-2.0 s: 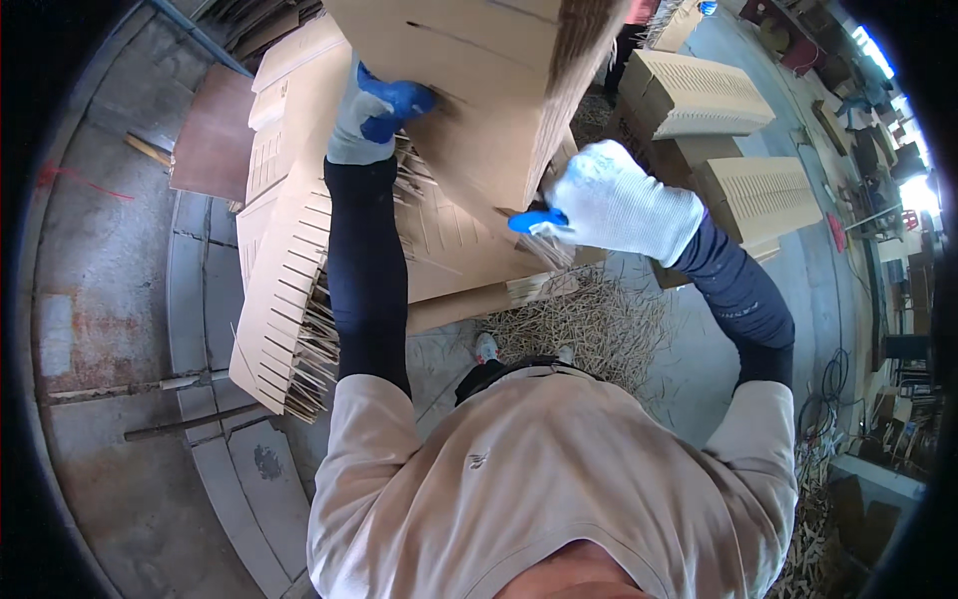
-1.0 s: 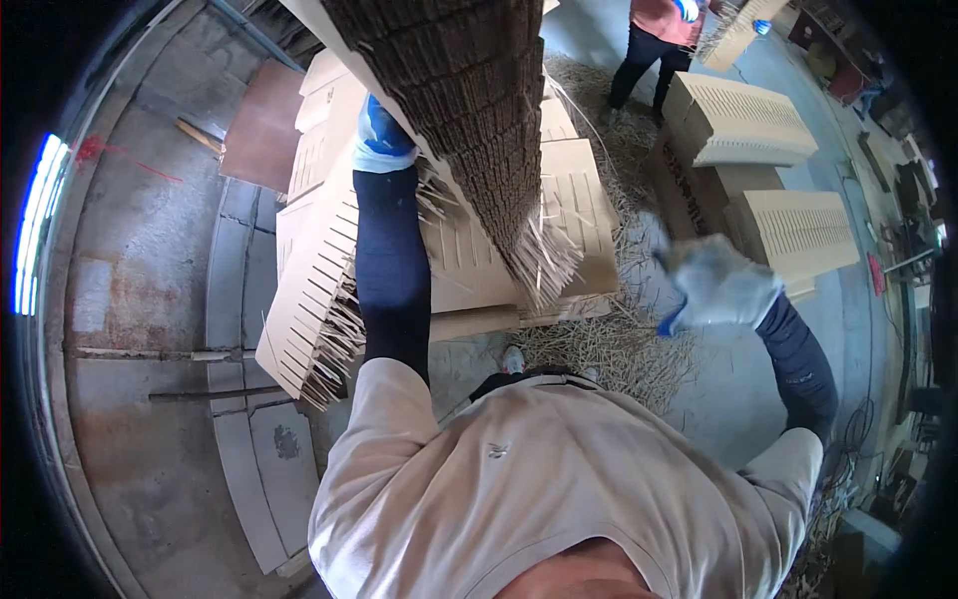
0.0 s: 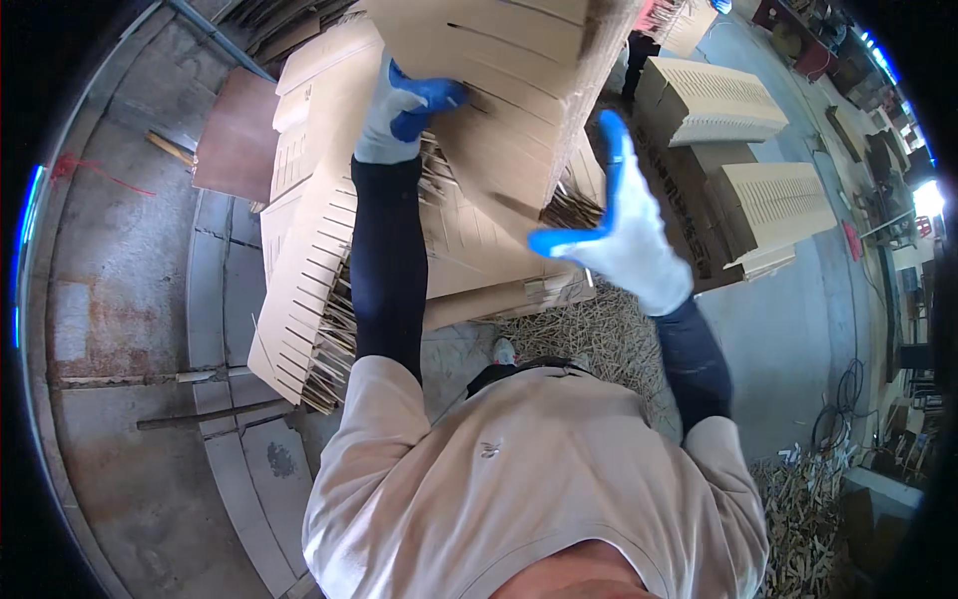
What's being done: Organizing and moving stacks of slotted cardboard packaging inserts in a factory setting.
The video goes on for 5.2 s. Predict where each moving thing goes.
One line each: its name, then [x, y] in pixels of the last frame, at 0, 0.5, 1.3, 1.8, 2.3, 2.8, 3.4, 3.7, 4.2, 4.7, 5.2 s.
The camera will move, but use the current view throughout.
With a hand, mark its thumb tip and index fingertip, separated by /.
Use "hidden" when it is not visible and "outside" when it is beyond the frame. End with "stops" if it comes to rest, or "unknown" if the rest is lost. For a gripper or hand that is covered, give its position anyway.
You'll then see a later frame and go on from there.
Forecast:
stack of slotted cardboard inserts: [509, 82] [508, 89] [475, 102] [458, 105] [450, 106] [461, 111] [470, 120] [468, 91] [470, 87] [516, 129] [476, 112]
left hand: [441, 87]/[443, 29] [467, 158]/[452, 108] [482, 177]/[471, 152] [451, 182]/[444, 152] [405, 173]/[416, 152] [408, 167]/[420, 140] [414, 161]/[424, 137] [410, 158]/[429, 134] [426, 144]/[437, 138] [451, 154]/[459, 147] [409, 163]/[433, 131]
right hand: [542, 239]/[616, 112] [513, 190]/[546, 116] [546, 212]/[564, 120] [572, 224]/[592, 205] [570, 224]/[585, 207] [570, 211]/[586, 193] [653, 264]/[658, 204] [599, 205]/[605, 134] [660, 206]/[660, 179] [543, 256]/[590, 167] [571, 232]/[591, 217]

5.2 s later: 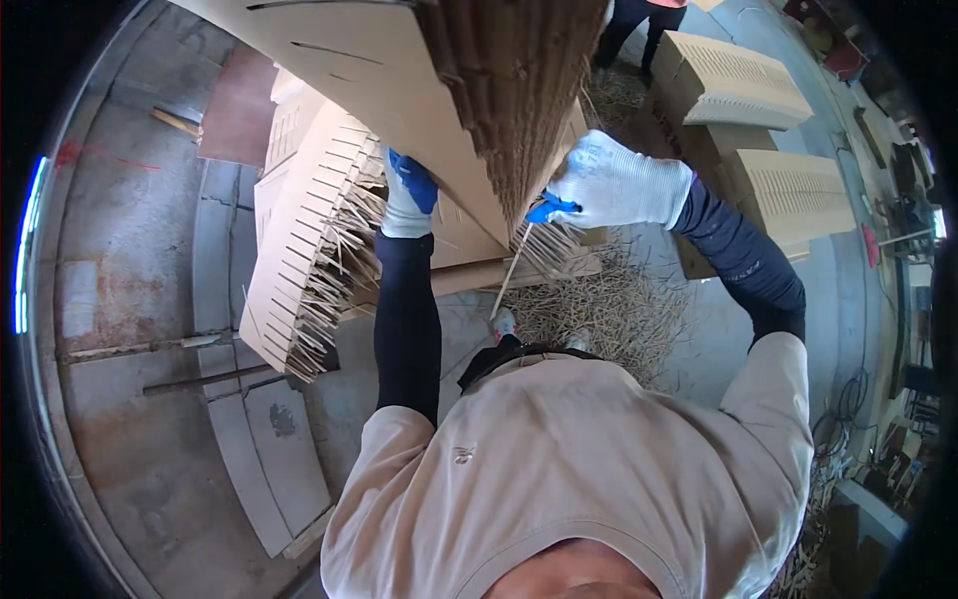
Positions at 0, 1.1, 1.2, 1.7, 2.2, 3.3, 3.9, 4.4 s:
stack of slotted cardboard inserts: [457, 82] [461, 76] [468, 85] [426, 89] [426, 90] [351, 88] [391, 88] [470, 98]
bunch of cardboard waste strips: hidden hidden hidden hidden hidden [536, 250] [602, 269] hidden
left hand: [382, 138]/[415, 102] [391, 131]/[404, 107] [396, 128]/[408, 103] [382, 141]/[392, 115] [360, 142]/[391, 110] [356, 153]/[386, 113] [354, 142]/[373, 101] [395, 126]/[415, 101]
right hand: [550, 210]/[575, 194] [535, 235]/[577, 206] [546, 227]/[575, 203] [538, 250]/[569, 240] [662, 335]/[675, 284] [544, 235]/[552, 222] [629, 316]/[641, 293] [546, 270]/[581, 205]

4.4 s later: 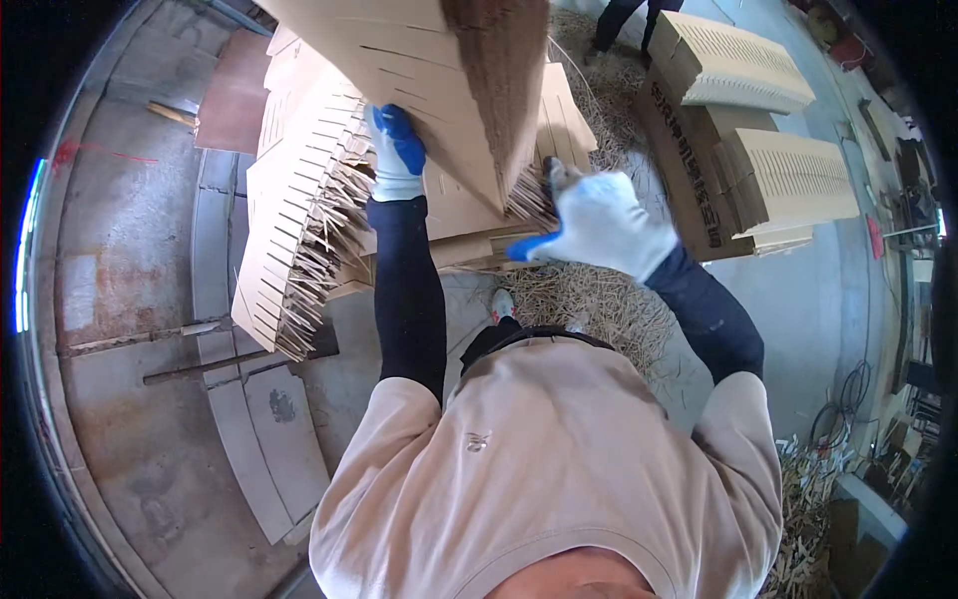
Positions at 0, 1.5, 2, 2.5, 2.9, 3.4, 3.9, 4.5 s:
stack of slotted cardboard inserts: [449, 75] [412, 63] [451, 72] [428, 77] [383, 67] [424, 77] [437, 70] [443, 83]
bunch of cardboard waste strips: hidden hidden hidden hidden [520, 215] [573, 243] hidden hidden
left hand: [373, 105]/[395, 82] [341, 123]/[381, 84] [371, 112]/[389, 89] [363, 119]/[378, 89] [340, 122]/[363, 89] [356, 117]/[365, 73] [364, 112]/[390, 91] [373, 116]/[378, 86]
right hand: [530, 244]/[566, 178] [619, 298]/[639, 288] [532, 240]/[570, 182] [533, 208]/[543, 189] [530, 205]/[534, 191] [601, 273]/[615, 269] [535, 241]/[567, 187] [535, 201]/[552, 196]

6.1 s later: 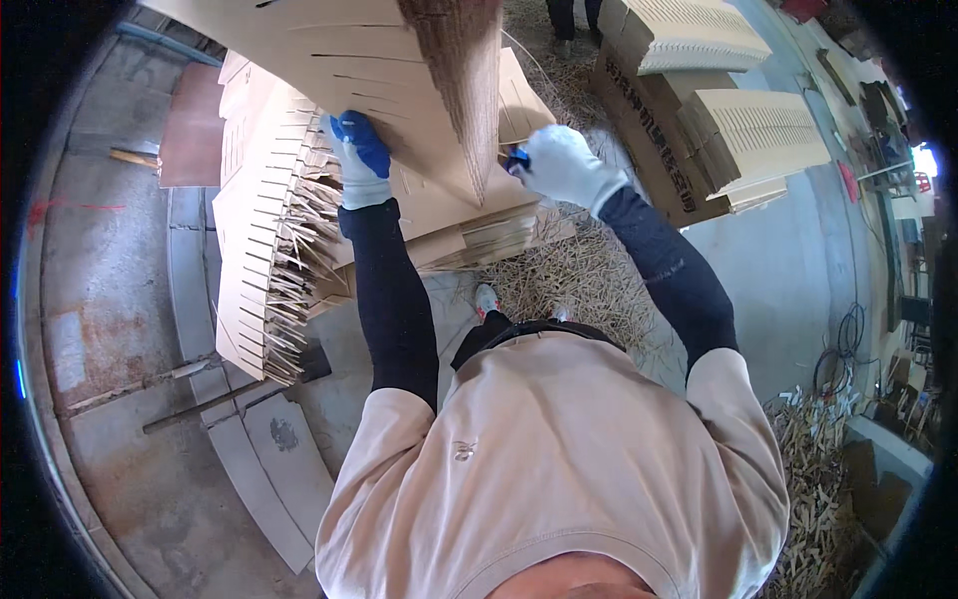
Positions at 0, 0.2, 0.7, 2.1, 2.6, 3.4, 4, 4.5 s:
stack of slotted cardboard inserts: [404, 67] [423, 75] [421, 69] [786, 186] [848, 385] [872, 305] [896, 218] [896, 176]
left hand: [324, 113]/[346, 95] [338, 113]/[351, 90] [342, 107]/[355, 100] [691, 238]/[681, 216] [723, 409]/[743, 365] [786, 363]/[796, 372] [854, 279]/[850, 296] [871, 222]/[864, 217]
right hand: [516, 167]/[537, 167] [557, 218]/[580, 194] [525, 157]/[526, 144] [724, 338]/[745, 310] [707, 472]/[744, 450] [786, 452]/[815, 447] [871, 345]/[880, 339] [893, 267]/[894, 257]

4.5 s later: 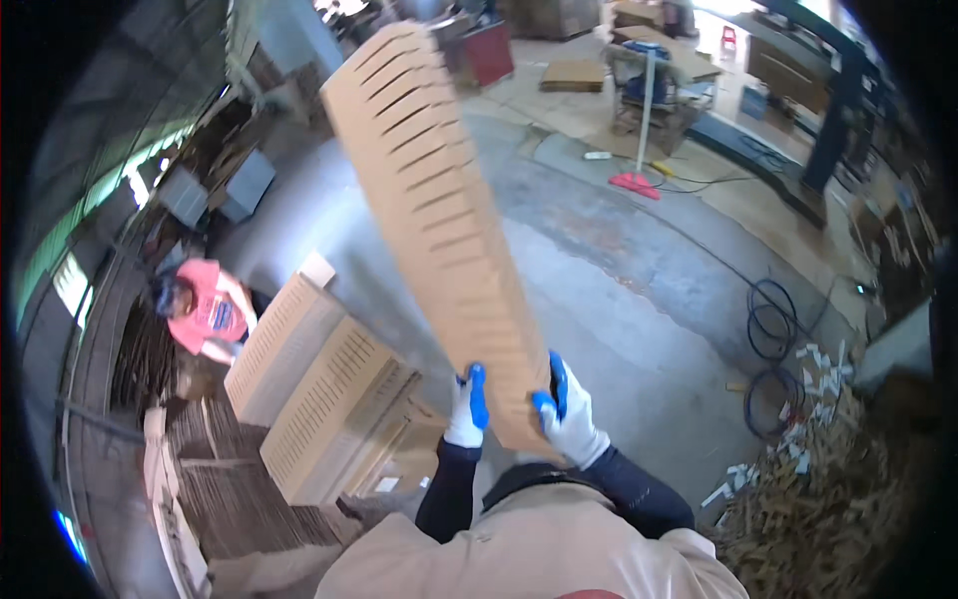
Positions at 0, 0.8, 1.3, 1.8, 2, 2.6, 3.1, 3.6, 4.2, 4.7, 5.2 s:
stack of slotted cardboard inserts: [446, 240] [474, 127] [418, 86] [395, 91] [397, 82] [376, 74] [383, 60] [401, 54] [424, 58] [428, 53] [428, 51]
left hand: [474, 367]/[481, 357] [475, 163]/[497, 159] [453, 100]/[466, 100] [415, 103]/[418, 111] [411, 90]/[411, 96] [388, 80]/[389, 85] [386, 66]/[387, 70] [398, 57]/[398, 61] [411, 62]/[411, 65] [416, 56]/[415, 60] [423, 52]/[421, 56]
right hand: [542, 397]/[558, 359] [605, 165]/[606, 159] [556, 113]/[557, 112] [542, 129]/[547, 135] [539, 127]/[545, 134] [474, 79]/[480, 84] [447, 60]/[454, 61] [431, 49]/[436, 42] [437, 49]/[438, 46] [448, 41]/[447, 41] [439, 32]/[438, 33]

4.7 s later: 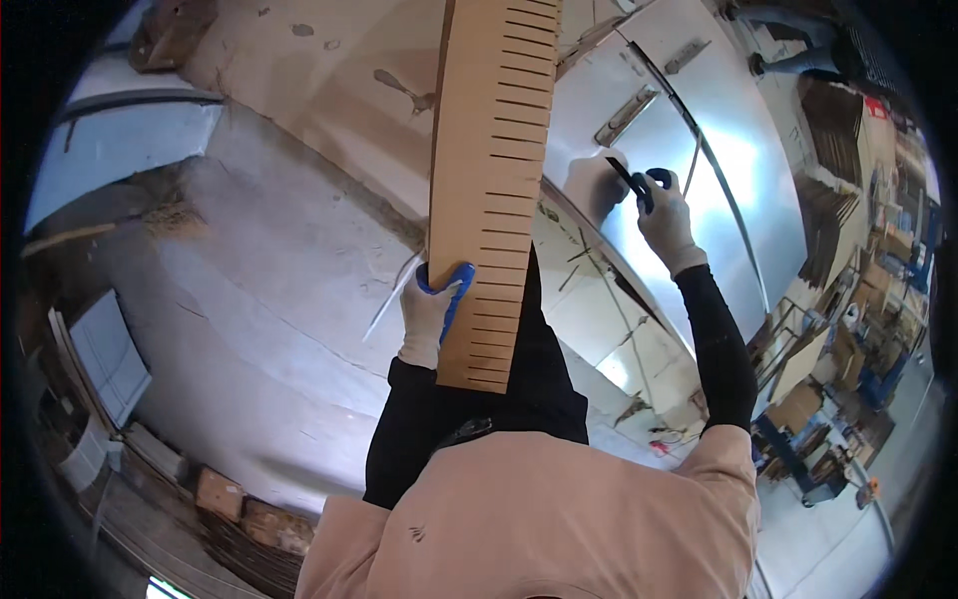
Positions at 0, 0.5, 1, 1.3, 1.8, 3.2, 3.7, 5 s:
stack of slotted cardboard inserts: [491, 150] [498, 144] [526, 120] [525, 116] [517, 113] [529, 117] [519, 115] [521, 115]
dark utility knife: [632, 181] [643, 132] [598, 85] [588, 87] [558, 78] [564, 82] [595, 68] [556, 76]
left hand: [464, 280]/[443, 264] [506, 260]/[479, 251] [547, 223]/[516, 221] [555, 221]/[524, 221] [563, 210]/[531, 212] [571, 208]/[533, 212] [577, 207]/[537, 213] [577, 202]/[537, 210]
right hand: [644, 194]/[640, 174] [665, 156]/[651, 136] [613, 92]/[593, 70] [604, 93]/[584, 72] [560, 74]/[565, 67] [580, 73]/[582, 71] [602, 65]/[581, 56] [571, 74]/[552, 67]

